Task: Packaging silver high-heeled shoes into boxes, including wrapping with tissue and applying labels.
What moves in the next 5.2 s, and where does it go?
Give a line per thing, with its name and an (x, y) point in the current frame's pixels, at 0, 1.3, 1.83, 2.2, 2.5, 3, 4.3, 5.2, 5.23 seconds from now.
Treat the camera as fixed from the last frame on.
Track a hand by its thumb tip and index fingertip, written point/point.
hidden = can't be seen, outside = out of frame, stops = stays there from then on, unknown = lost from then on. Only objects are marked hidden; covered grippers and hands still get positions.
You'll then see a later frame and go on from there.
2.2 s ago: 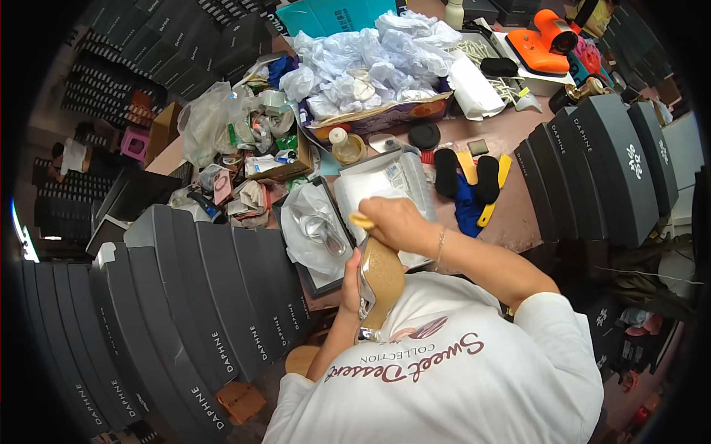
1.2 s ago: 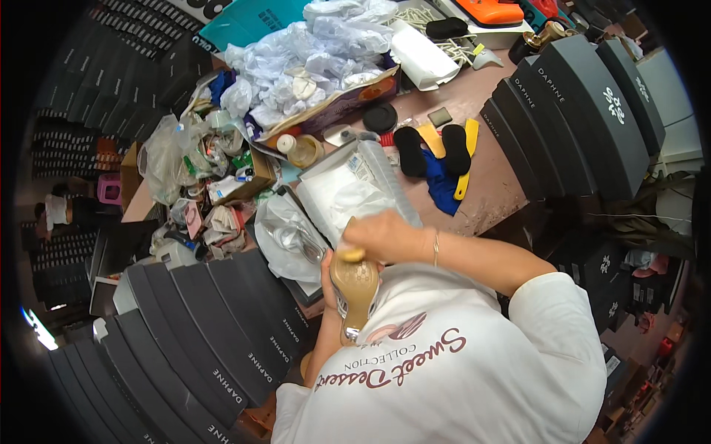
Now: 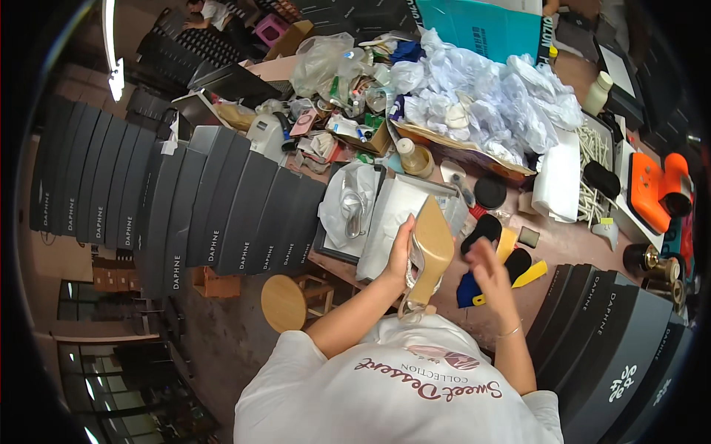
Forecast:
silver high-heeled shoe: (429, 253) (467, 261) (438, 264) (433, 280) (436, 276) (435, 279) (356, 178) hidden hidden
white shoe dust bag: (394, 231) (409, 241) (425, 216) (439, 240) (450, 230) (439, 236) (341, 190) (381, 217) (390, 217)
left hand: (409, 216)/(442, 216) (406, 196)/(405, 188) (385, 212)/(394, 203) (411, 234)/(422, 225) (417, 226)/(427, 218) (415, 231)/(424, 220) (358, 230)/(359, 217) (381, 277)/(376, 247) (376, 274)/(374, 249)
right hand: (473, 268)/(480, 240) (473, 306)/(476, 266) (446, 265)/(436, 256) (455, 289)/(432, 281) (454, 279)/(433, 273) (458, 294)/(433, 278) (396, 281)/(412, 257) (370, 258)/(395, 226) (379, 264)/(402, 233)

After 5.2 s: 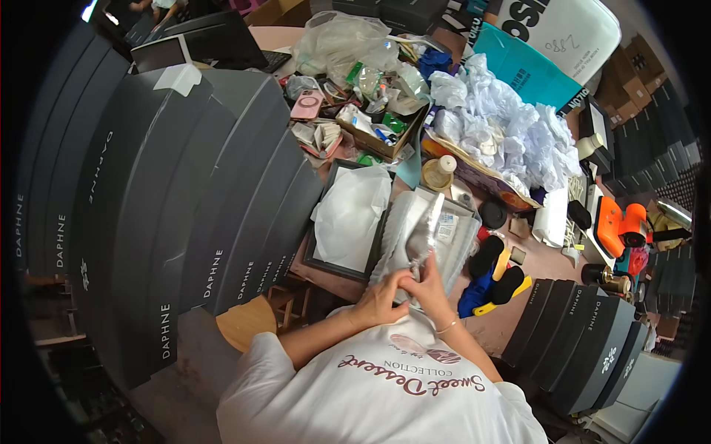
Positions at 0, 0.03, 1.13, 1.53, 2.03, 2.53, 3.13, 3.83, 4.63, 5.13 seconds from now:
silver high-heeled shoe: hidden hidden (428, 289) (426, 285) (443, 297) (453, 306) (462, 281) hidden hidden hidden
white shoe dust bag: (416, 235) (423, 236) hidden hidden hidden hidden hidden hidden (402, 251) hidden
white shoe dust bag: (351, 214) (351, 214) (419, 229) (421, 233) (436, 244) (483, 273) (471, 277) (475, 306) (496, 328) (496, 328)
white tissue liner sheet: (398, 239) (398, 239) (398, 239) (398, 239) (398, 239) (398, 239) (398, 239) (398, 239) (393, 254) (434, 256)
left hand: (407, 298)/(410, 268) (400, 295)/(406, 270) (411, 223)/(413, 213) (396, 269)/(410, 250) (432, 280)/(440, 270) (452, 313)/(458, 304) (425, 327)/(438, 291) (468, 288)/(484, 266) (368, 289)/(370, 286) (394, 278)/(403, 253)
right hand: (398, 279)/(416, 244) (404, 284)/(421, 251) (446, 316)/(429, 283) (444, 286)/(422, 275) (458, 294)/(435, 286) (473, 295)/(459, 285) (439, 276)/(449, 257) (481, 313)/(479, 294) (399, 272)/(410, 262) (449, 302)/(466, 287)

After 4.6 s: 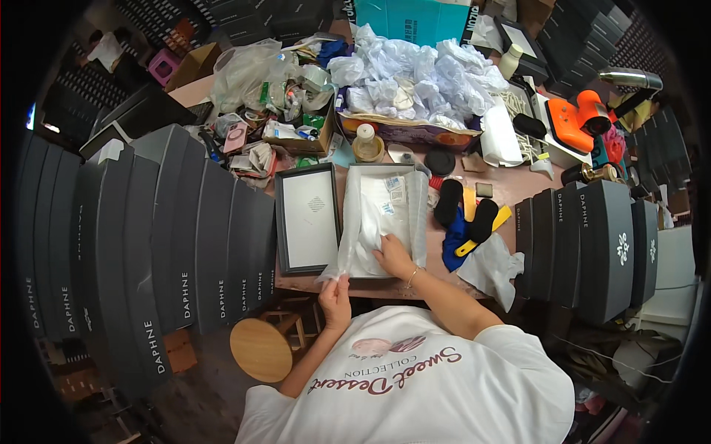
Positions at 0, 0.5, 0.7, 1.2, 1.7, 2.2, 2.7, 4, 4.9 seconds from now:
white shoe dust bag: (492, 269) (492, 269) (490, 264) (448, 256) (498, 247) (502, 254) (502, 254) (383, 220) (373, 217)
white tissue liner sheet: (349, 233) (391, 219) (387, 215) (378, 222) (380, 218) (330, 225) (385, 216) (411, 223) (413, 221)
left hand: (345, 276)/(347, 273) (364, 256)/(362, 230) (381, 264)/(387, 225) (388, 247)/(386, 227) (387, 245)/(386, 239) (315, 251)/(316, 246) (375, 248)/(377, 220) (394, 236)/(373, 216) (386, 249)/(374, 235)
right hand: (373, 251)/(380, 238) (430, 259)/(440, 238) (486, 286)/(508, 263) (450, 294)/(457, 261) (488, 268)/(503, 257) (402, 224)/(397, 216) (442, 198)/(439, 179) (406, 265)/(399, 267) (406, 287)/(406, 264)

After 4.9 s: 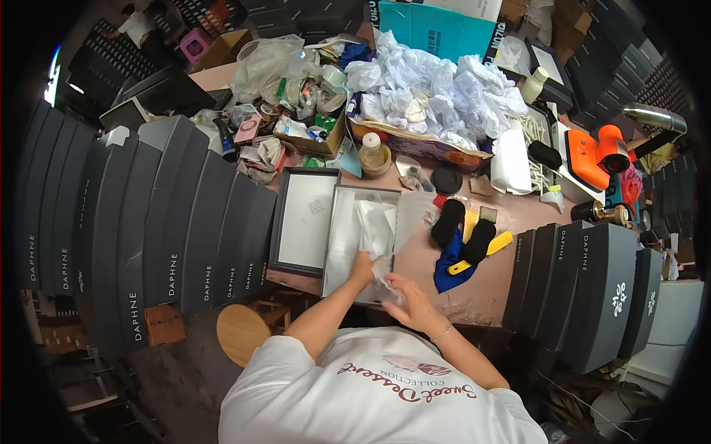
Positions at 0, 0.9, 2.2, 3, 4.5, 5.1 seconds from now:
white tissue liner sheet: (405, 239) (374, 245) hidden hidden hidden hidden
dark grey shoebox base: (362, 242) (362, 242) (382, 315) outside hidden hidden
dark grey DAPHNE shoebox lid: (306, 221) (301, 211) (392, 349) outside hidden hidden
dark grey DAPHNE shoebox lid with white sticker: (109, 239) (109, 239) hidden hidden (96, 256) (305, 286)
dark grey shoebox base: hidden (171, 217) hidden hidden (176, 197) (334, 247)
left hand: (383, 260)/(373, 244) (315, 269)/(313, 268) (338, 278)/(355, 282) (400, 382)/(404, 379) (91, 309)/(93, 287) (250, 340)/(257, 297)
right hand: (392, 302)/(397, 279) (359, 258)/(368, 233) (378, 343)/(414, 322) outside (133, 291)/(135, 222) (339, 340)/(364, 270)

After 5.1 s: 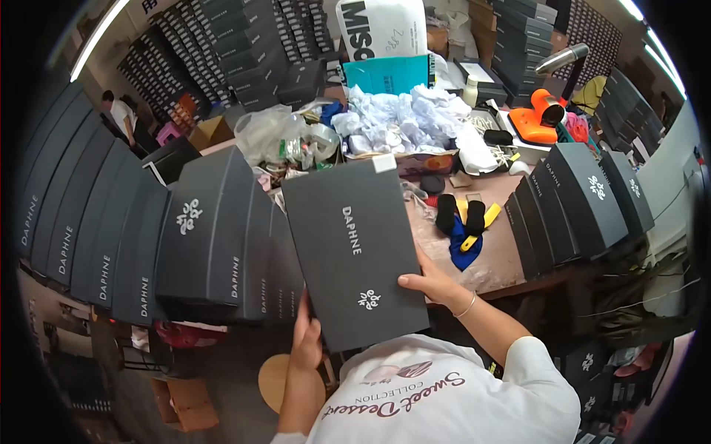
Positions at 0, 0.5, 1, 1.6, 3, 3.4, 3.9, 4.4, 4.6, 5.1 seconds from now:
dark grey DAPHNE shoebox lid with white sticker: (355, 253) (360, 281) (351, 275) (374, 268) (360, 279) (359, 279) (387, 277) (383, 280) (370, 268) (317, 273)
dark grey shoebox base: (358, 261) (341, 235) (350, 270) (389, 249) (358, 274) (356, 268) (368, 228) (385, 269) (390, 249) (383, 259)
left hand: (316, 322)/(312, 291) (315, 265)/(323, 259) (311, 240)/(305, 239) (361, 205)/(359, 206) (325, 253)/(311, 249) (312, 237)/(316, 240) (353, 255)/(328, 236) (362, 265)/(353, 270) (347, 262)/(344, 263) (370, 220)/(367, 209)
right hand: (397, 284)/(395, 233) (405, 301)/(400, 256) (368, 262)/(378, 256) (410, 246)/(395, 239) (368, 247)/(371, 239) (367, 245)/(370, 239) (416, 272)/(409, 225) (400, 249)/(401, 248) (393, 243)/(393, 245) (392, 228)/(391, 221)

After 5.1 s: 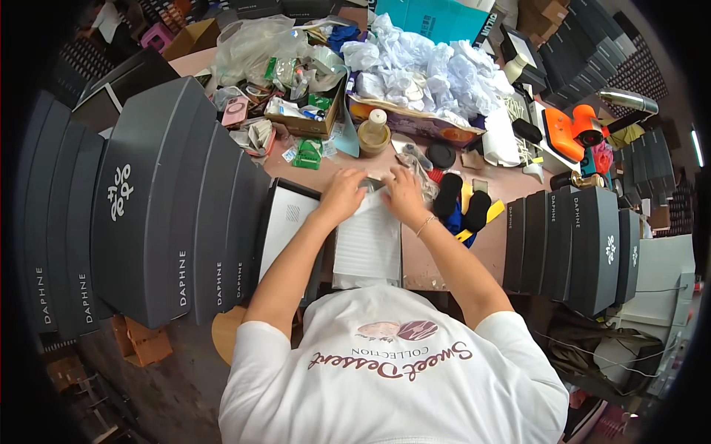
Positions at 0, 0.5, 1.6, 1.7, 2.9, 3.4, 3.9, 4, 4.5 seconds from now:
dark grey DAPHNE shoebox lid with white sticker: (289, 239) (289, 239) (289, 239) (289, 239) (289, 239) (289, 239) (293, 241) (297, 239) (319, 243)
dark grey shoebox base: (368, 235) (374, 234) (372, 237) (371, 237) (375, 228) stops
white tissue liner sheet: (368, 242) (368, 242) (368, 242) (368, 242) (423, 221) (375, 229) (373, 230) (371, 229) (375, 224)
left hand: (363, 186)/(363, 171) (377, 192)/(371, 186) (363, 184)/(353, 182) (364, 183)/(354, 181) (364, 166)/(360, 147) (360, 266)/(358, 250) (282, 233)/(268, 211) (289, 230)/(274, 207) (307, 234)/(310, 225)
right hand: (386, 198)/(387, 188) (393, 186)/(393, 181) (382, 182)/(384, 182) (383, 181)/(383, 181) (415, 258)/(408, 236) (383, 266)/(374, 244) (368, 257)/(366, 237) (371, 256)/(369, 237) (337, 231)/(332, 224)

